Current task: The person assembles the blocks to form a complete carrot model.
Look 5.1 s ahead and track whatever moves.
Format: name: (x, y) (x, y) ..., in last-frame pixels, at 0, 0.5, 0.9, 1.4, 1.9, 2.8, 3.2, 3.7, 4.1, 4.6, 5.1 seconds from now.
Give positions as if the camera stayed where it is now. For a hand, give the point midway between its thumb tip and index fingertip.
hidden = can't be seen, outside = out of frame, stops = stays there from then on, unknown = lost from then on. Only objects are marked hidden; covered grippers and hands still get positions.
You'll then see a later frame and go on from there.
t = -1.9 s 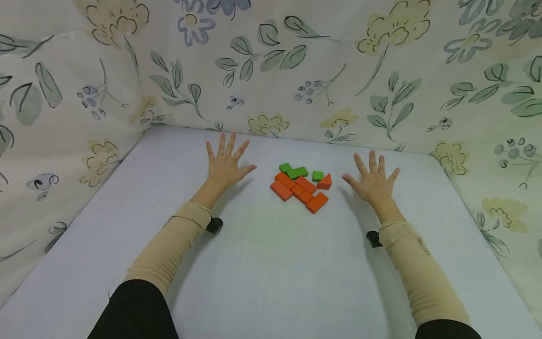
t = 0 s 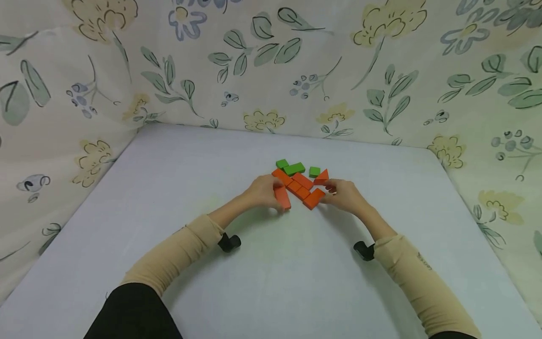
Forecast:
orange rectangular block: (283, 198) (281, 208) (280, 214) (281, 218) (281, 218) (280, 218) (277, 215) stops
orange rectangular block: (314, 199) (313, 198) (313, 199) (309, 208) (296, 219) (292, 218) stops
left hand: (283, 198) (282, 207) (279, 214) (281, 219) (281, 219) (280, 219) (278, 216) (278, 215) (278, 216) (278, 215) (278, 208)
right hand: (321, 193) (316, 197) (316, 200) (310, 209) (296, 221) (291, 220) (288, 217) (306, 182) (304, 181) (306, 184) (310, 182)

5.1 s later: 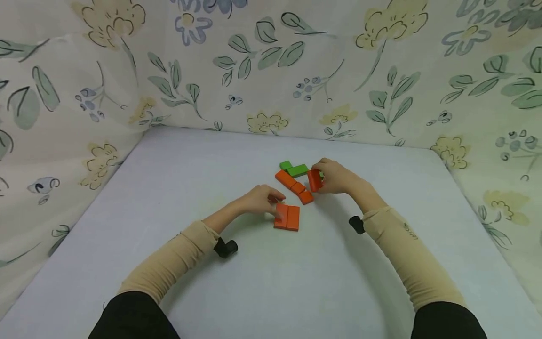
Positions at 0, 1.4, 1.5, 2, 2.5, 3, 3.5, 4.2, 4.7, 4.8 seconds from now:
orange rectangular block: (314, 180) (307, 218) stops
orange square block: (306, 197) (306, 197) (306, 197) (306, 197) (306, 197) (306, 197) (313, 200) (291, 215) (285, 239) (286, 239)
right hand: (314, 183) (307, 221) (306, 220) (304, 220) (311, 195) (308, 196) (316, 200) (295, 218) (287, 241) (287, 242)

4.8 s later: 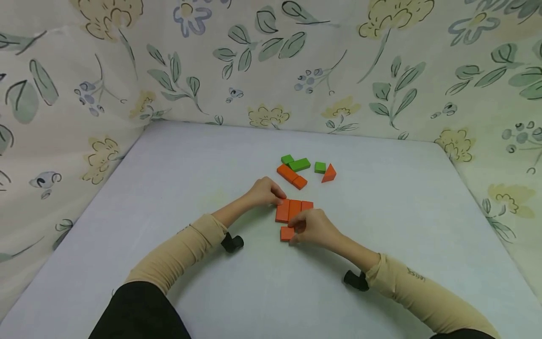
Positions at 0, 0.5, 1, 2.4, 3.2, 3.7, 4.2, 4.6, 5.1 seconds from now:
orange square block: (300, 183) (300, 183) (300, 183) (300, 182) (306, 187) (308, 188) (314, 192) (308, 214) (303, 231)
right hand: (288, 237) (288, 236) (288, 232) (300, 180) (308, 188) (310, 190) (318, 195) (311, 216) (307, 234)

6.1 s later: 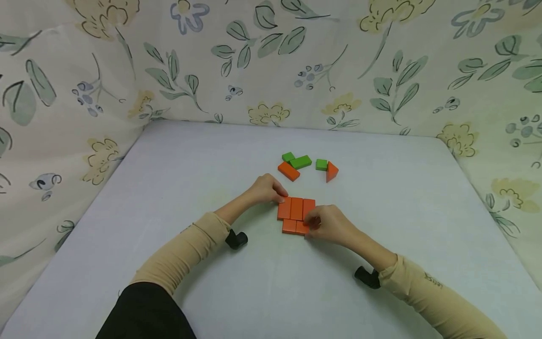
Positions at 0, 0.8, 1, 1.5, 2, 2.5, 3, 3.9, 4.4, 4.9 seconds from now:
orange rectangular block: (289, 170) (289, 170) (289, 170) (288, 173) (291, 179) (301, 183) (297, 212) (294, 246) (293, 246) (292, 241)
right hand: (306, 232) (305, 176) (298, 171) (297, 180) (298, 179) (308, 186) (306, 215) (304, 248) (297, 250) (297, 244)

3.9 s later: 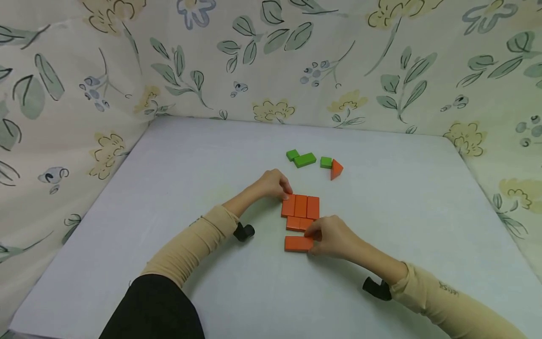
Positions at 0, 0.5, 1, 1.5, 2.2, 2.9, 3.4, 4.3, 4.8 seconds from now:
orange triangular block: (336, 169) (336, 169) (336, 169) (336, 169) (336, 169) (337, 169) (340, 178) (329, 188) (309, 220)
right hand: (308, 246) (301, 248) (301, 241) (300, 242) (300, 241) (344, 161) (348, 175) (337, 190) (317, 220)

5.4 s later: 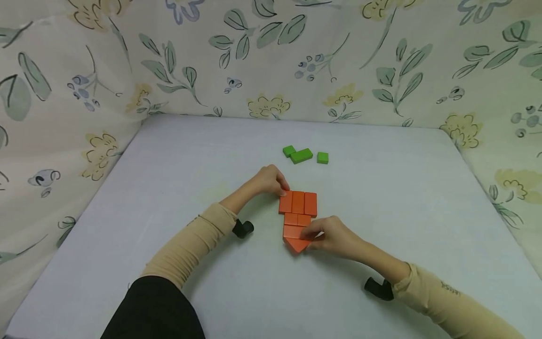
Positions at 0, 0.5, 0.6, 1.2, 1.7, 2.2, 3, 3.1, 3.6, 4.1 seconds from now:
green rectangular block: (302, 155) (302, 155) (302, 155) (302, 155) (302, 155) (302, 155) (298, 165) (298, 168) (299, 180) (299, 182)
right hand: (304, 247) (304, 246) (304, 246) (304, 244) (308, 239) (310, 160) (307, 164) (307, 167) (307, 180) (307, 182)

